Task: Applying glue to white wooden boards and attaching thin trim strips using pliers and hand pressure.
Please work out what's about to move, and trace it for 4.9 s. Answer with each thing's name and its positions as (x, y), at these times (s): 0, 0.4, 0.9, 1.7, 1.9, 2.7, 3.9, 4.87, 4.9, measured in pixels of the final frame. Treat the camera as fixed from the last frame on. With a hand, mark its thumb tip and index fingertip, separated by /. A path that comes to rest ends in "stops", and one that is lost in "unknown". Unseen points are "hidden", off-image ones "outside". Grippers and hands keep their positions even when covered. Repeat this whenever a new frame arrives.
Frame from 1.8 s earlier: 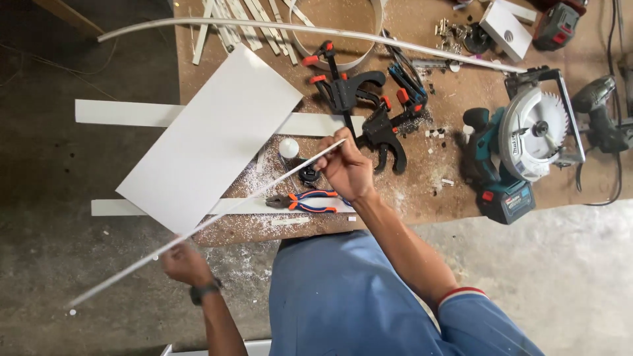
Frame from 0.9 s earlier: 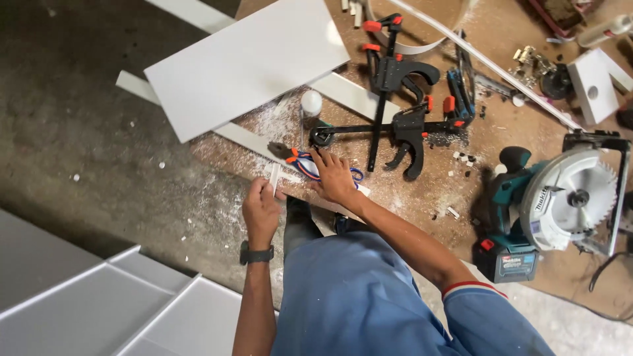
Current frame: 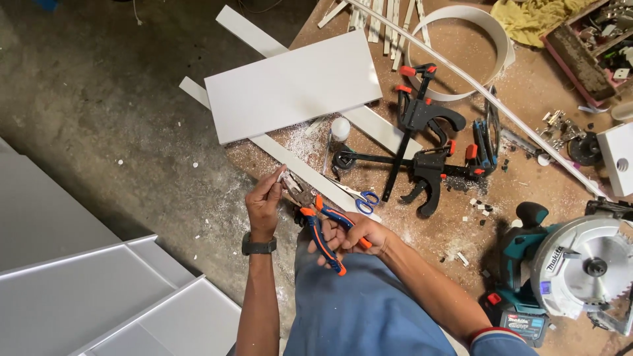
thin white trim strip: (283, 178) (285, 181) (286, 183) (284, 184) (284, 184) (283, 182) (226, 274) stops
orange and blue pliers: (318, 216) (323, 218) (325, 220) (323, 222) (321, 223) (320, 223) (322, 198) stops
right hand: (350, 246)/(326, 236) (344, 239)/(333, 236) (348, 231)/(339, 235) (342, 232)/(337, 242) (334, 236)/(330, 245) (334, 233)/(329, 245) (330, 220)/(331, 208) stops

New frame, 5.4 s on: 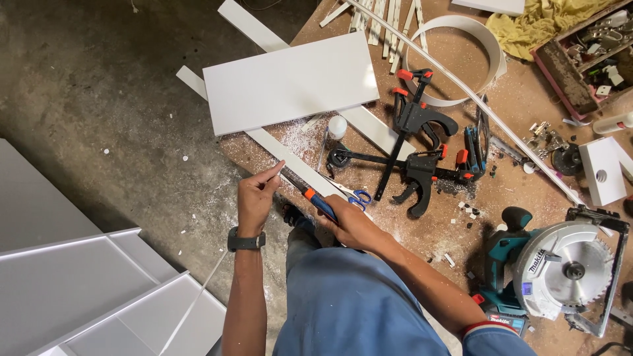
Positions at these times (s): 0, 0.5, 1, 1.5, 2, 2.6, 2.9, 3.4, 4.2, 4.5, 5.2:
white rectangular board: (291, 84) (291, 84) (291, 84) (291, 84) (291, 84) (291, 84) (291, 84) (291, 84) (274, 88) (283, 76) (267, 80)
thin white trim strip: (216, 267) (217, 265) (221, 265) (222, 268) (234, 278) (143, 152) (159, 167) (249, 160) (382, 109) (391, 102) (421, 83)
orange and blue pliers: (316, 199) (315, 200) (316, 202) (317, 205) (367, 198) (393, 218) (384, 210) stops
left hand: (280, 177)/(281, 161) (282, 176)/(282, 160) (283, 178)/(285, 161) (285, 180)/(285, 162) (272, 185)/(277, 189) (125, 136)/(137, 154) (7, 124)/(34, 152) (124, 160)/(136, 168) (215, 130)/(223, 110) (215, 114)/(217, 100) (200, 123)/(197, 111)
right hand: (319, 222)/(320, 210) (319, 221)/(319, 209) (319, 223)/(320, 215) (318, 227)/(319, 216) (366, 216)/(374, 205) (385, 232)/(402, 221) (337, 207)/(338, 204) (321, 142)/(315, 150) (481, 175)/(466, 167) (478, 178)/(464, 172) (487, 178)/(477, 175)

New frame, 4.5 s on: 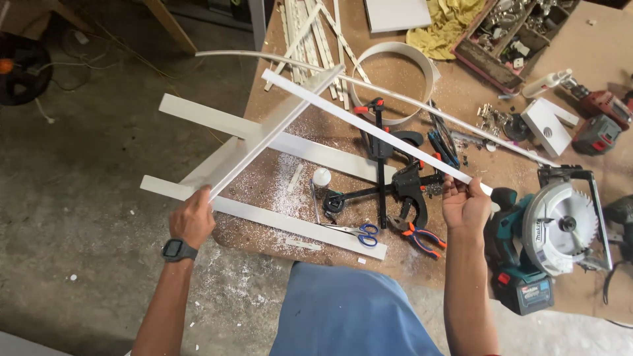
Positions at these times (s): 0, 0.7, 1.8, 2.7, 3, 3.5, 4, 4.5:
white rectangular board: (265, 138) (258, 151) (265, 154) (249, 164) (248, 166) (251, 159) stops
thin white trim strip: (376, 132) (391, 104) (253, 141) (242, 151) stops
left hand: (210, 201)/(209, 187) (207, 220)/(199, 209) (186, 234)/(173, 229) (180, 241)/(173, 234) (178, 241)/(174, 235) (199, 214)/(195, 204) (199, 211)/(196, 199) (227, 177)/(229, 157)
right hand: (480, 177)/(466, 175) (478, 170)/(469, 170) (305, 60)/(310, 61) (304, 62)/(308, 55) (301, 66)/(307, 53) (281, 83)/(307, 55) (289, 80)/(309, 54) (294, 72)/(310, 58)

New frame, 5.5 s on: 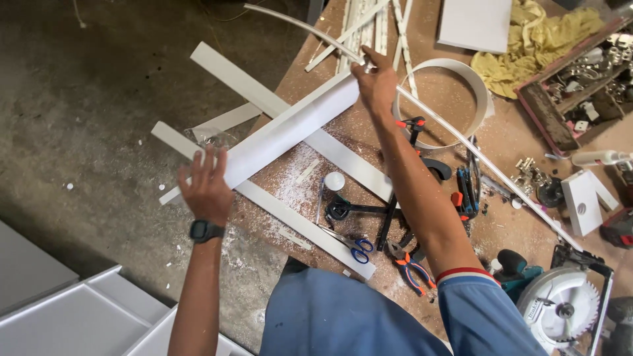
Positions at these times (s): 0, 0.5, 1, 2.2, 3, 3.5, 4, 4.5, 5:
white rectangular board: (282, 136) (274, 138) (265, 140) (271, 133) (222, 174) (171, 203) (178, 227) (182, 222) (188, 217)
thin white trim strip: (265, 131) (264, 126) (246, 139) (250, 112) hidden hidden hidden hidden hidden
left hand: (215, 170)/(224, 151) (192, 177)/(191, 161) (208, 179)/(192, 165) (208, 164)/(196, 147) (183, 186)/(199, 189) (153, 239)/(169, 223) (167, 252)/(184, 235) (172, 252)/(188, 234) (183, 252)/(203, 234)
right hand: (353, 68)/(365, 48) (276, 117)/(281, 89) (241, 202)/(217, 171) (327, 267)/(323, 257) (254, 259)/(276, 214) (277, 294)/(273, 259) (284, 325)/(283, 278) (272, 283)/(270, 272) (283, 302)/(271, 257)

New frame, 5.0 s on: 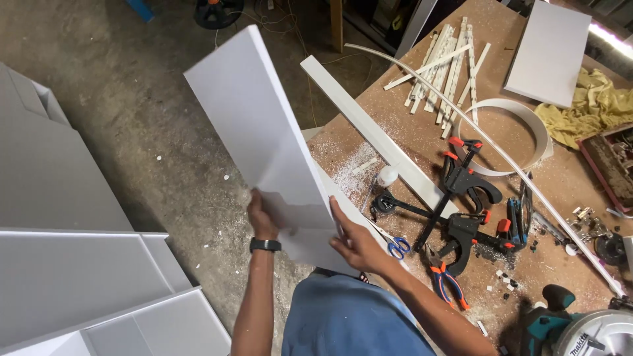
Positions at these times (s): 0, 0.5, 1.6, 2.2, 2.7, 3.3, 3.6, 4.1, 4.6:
white rectangular board: (271, 156) (276, 165) (297, 140) (336, 161) (355, 141) (321, 147) (308, 151) (290, 149) (297, 145)
left hand: (251, 192)/(267, 190) (258, 190)/(278, 187) (261, 206)/(270, 212) (292, 216)/(284, 209) (312, 181)/(306, 171) (279, 170)/(288, 163) (263, 178)/(278, 169) (247, 171)/(264, 162) (247, 170)/(252, 143)
right hand: (329, 245)/(330, 201) (255, 88)/(270, 43) (331, 142)/(329, 145) (342, 174)/(338, 176) (376, 231)/(370, 224) (385, 206)/(383, 196) (332, 232)/(331, 228) (363, 187)/(354, 190) (356, 188)/(360, 188)

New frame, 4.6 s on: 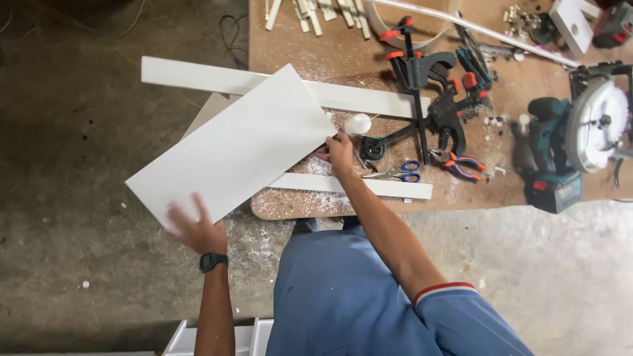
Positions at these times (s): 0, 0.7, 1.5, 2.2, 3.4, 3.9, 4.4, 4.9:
white rectangular board: (233, 149) (243, 154) (272, 160) (278, 148) (263, 157) (279, 163) (311, 158) (339, 144)
small white glue bottle: (357, 126) (373, 115) (520, 149) (542, 147) stops
wide white slat: (312, 93) (312, 93) (312, 93) (312, 93) (312, 93) (318, 74) (419, 117) (440, 113)
thin blue metal blade: hidden hidden hidden hidden (376, 132) (436, 122) hidden hidden
left hand: (214, 218)/(193, 194) (199, 221)/(193, 211) (206, 189)/(203, 188) (192, 160)/(207, 191) (175, 162)/(194, 189) (185, 170)/(203, 192) (218, 166)/(226, 179) (242, 174)/(226, 170)
right hand: (328, 140)/(328, 135) (355, 127)/(375, 108) (500, 148)/(523, 149) (399, 133)/(420, 118) (382, 141)/(388, 135) (400, 100)/(387, 68) (407, 138)/(399, 108) (419, 176)/(424, 154)

